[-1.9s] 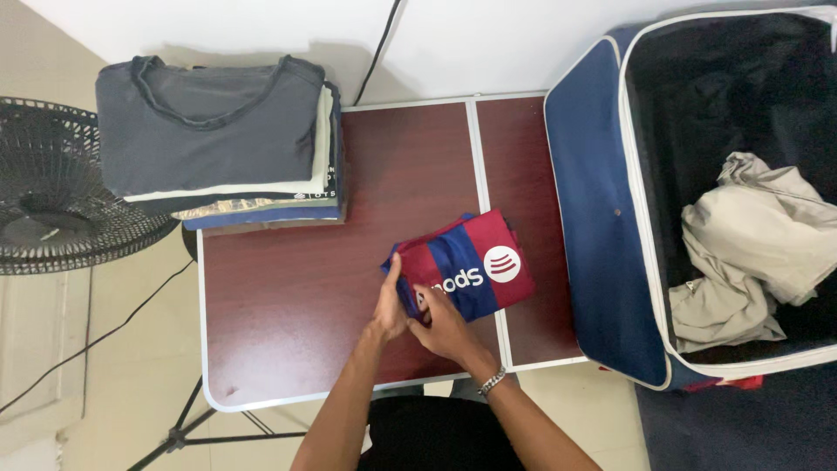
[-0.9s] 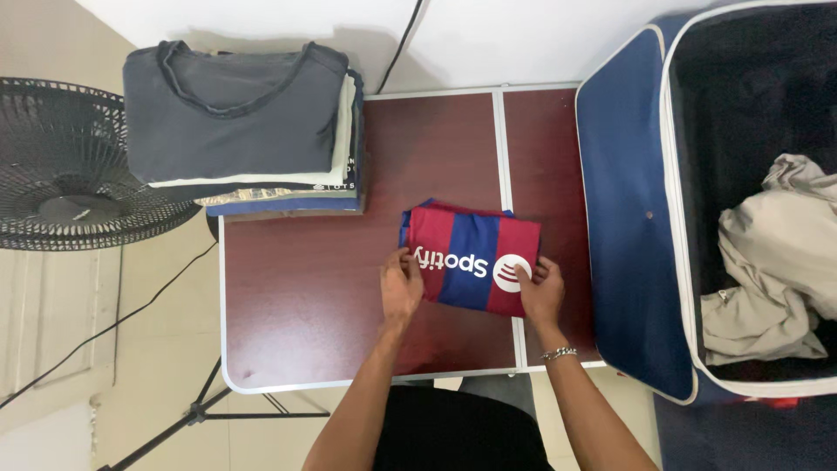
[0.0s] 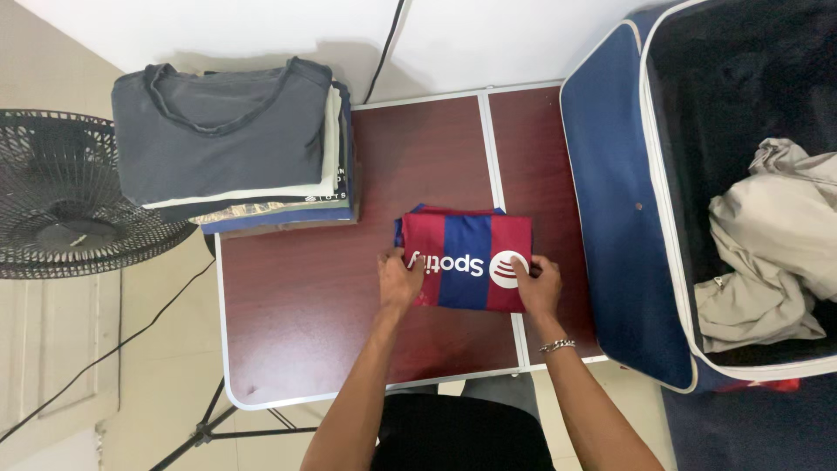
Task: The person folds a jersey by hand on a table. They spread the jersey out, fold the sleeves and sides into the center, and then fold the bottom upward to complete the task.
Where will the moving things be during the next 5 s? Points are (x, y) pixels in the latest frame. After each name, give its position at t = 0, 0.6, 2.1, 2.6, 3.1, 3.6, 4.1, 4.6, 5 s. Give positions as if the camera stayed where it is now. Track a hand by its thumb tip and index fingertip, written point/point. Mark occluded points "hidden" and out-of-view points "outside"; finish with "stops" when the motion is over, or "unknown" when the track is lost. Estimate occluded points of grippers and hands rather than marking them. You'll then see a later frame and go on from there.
red and blue striped jersey: (464, 259) (461, 258) (460, 259) (459, 260) (453, 251) stops
left hand: (421, 258)/(403, 250) (414, 259)/(400, 244) (423, 258)/(414, 241) (414, 255)/(412, 244) (403, 232)/(382, 221) (405, 250)/(392, 231) (398, 274)/(399, 247) (394, 242)/(396, 234) (386, 247)/(376, 242)
right hand: (514, 259)/(528, 260) (510, 268)/(516, 254) (507, 256)/(521, 247) (509, 263)/(512, 246) (505, 248)/(523, 236) (506, 257)/(508, 248) (502, 260)/(499, 256) (498, 241)/(497, 235) (504, 243)/(520, 241)

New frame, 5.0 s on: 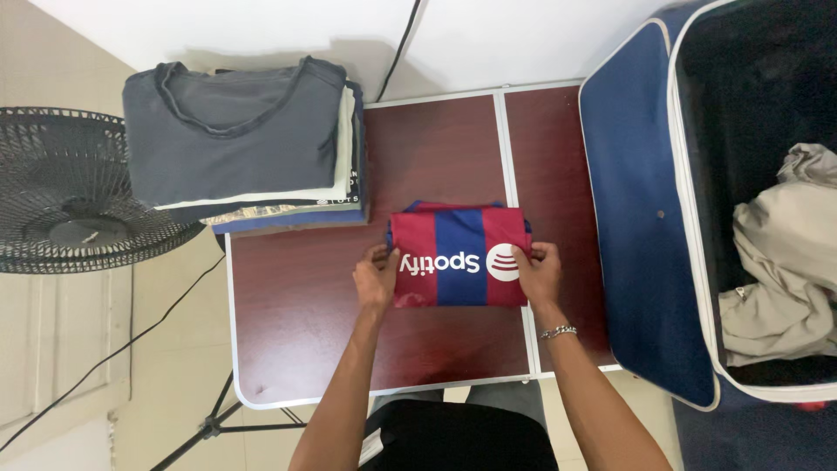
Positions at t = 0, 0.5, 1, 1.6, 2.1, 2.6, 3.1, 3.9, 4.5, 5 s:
red and blue striped jersey: (459, 255) (481, 263) (480, 266) (475, 268) (478, 272) (489, 269) (499, 262) (495, 265) stops
left hand: (395, 252)/(384, 246) (411, 269)/(409, 261) (418, 268)/(414, 267) (425, 263)/(414, 265) (415, 275)/(410, 280) (470, 292)/(452, 270) (502, 281)/(482, 247) (474, 284)/(466, 251) (445, 291)/(432, 258) (446, 307)/(438, 280)
right hand: (516, 250)/(532, 247) (539, 253)/(546, 250) (532, 266)/(538, 259) (526, 266)/(534, 257) (537, 262)/(541, 259) (535, 265)/(543, 266) (512, 265)/(512, 237) (508, 266)/(511, 239) (565, 263)/(583, 251) (541, 273)/(563, 263)

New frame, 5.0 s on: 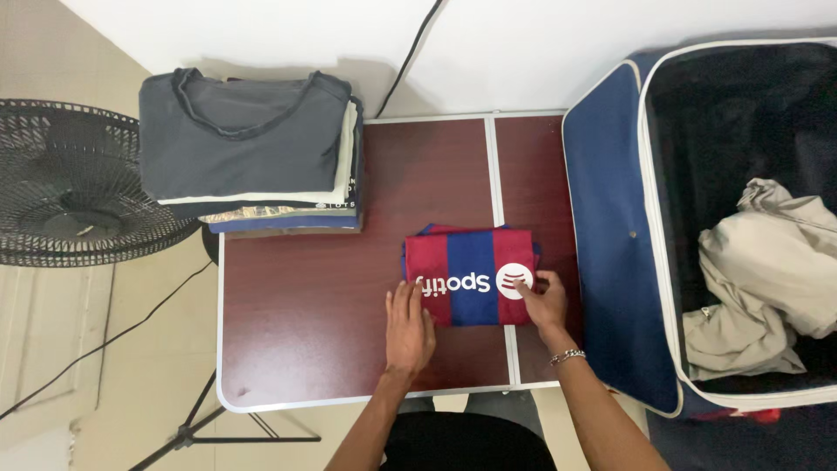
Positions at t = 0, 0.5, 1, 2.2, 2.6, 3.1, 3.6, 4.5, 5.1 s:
red and blue striped jersey: (471, 275) (473, 284) (513, 258) (465, 273) (475, 273) (472, 269) (470, 261) (471, 266) (472, 271)
left hand: (425, 309)/(418, 282) (507, 272)/(501, 265) (507, 243)/(517, 246) (422, 298)/(398, 288) (421, 300)/(409, 286) (420, 243)/(410, 248) (405, 230)/(405, 242) (416, 295)/(409, 287) (400, 282)/(403, 271)
right hand: (516, 283)/(537, 274) (513, 277)/(519, 268) (507, 283)/(510, 263) (520, 294)/(527, 287) (528, 299)/(535, 289) (518, 242)/(529, 239) (524, 232)/(525, 237) (530, 296)/(531, 297) (517, 280)/(533, 276)

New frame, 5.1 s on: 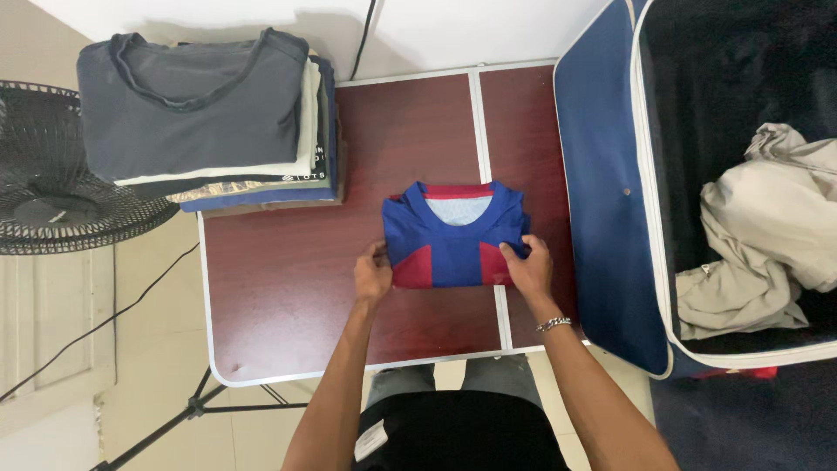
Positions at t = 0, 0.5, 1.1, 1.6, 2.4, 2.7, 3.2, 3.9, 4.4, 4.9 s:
left hand: (382, 253)/(385, 242) (393, 244)/(400, 242) (397, 242)/(401, 239) (410, 236)/(413, 230) (399, 225)/(415, 226) (390, 230)/(382, 228) (396, 235)/(397, 233) (391, 228)/(398, 201) (383, 220)/(387, 210) (377, 213)/(370, 205)
right hand: (503, 245)/(520, 240) (509, 241)/(512, 237) (511, 242)/(511, 238) (509, 243)/(508, 240) (505, 244)/(507, 233) (494, 247)/(507, 227) (483, 256)/(476, 240) (506, 241)/(513, 231) (506, 239)/(508, 224) (507, 239)/(509, 226)

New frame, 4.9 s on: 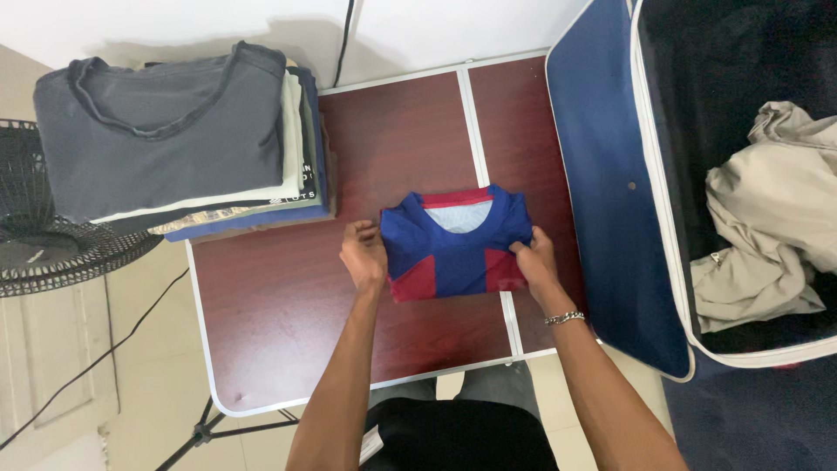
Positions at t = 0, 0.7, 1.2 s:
left hand: (374, 229)/(366, 221) (386, 244)/(381, 240) (388, 243)/(380, 245)
right hand: (512, 245)/(512, 231) (509, 233)/(510, 237) (489, 251)/(494, 245)

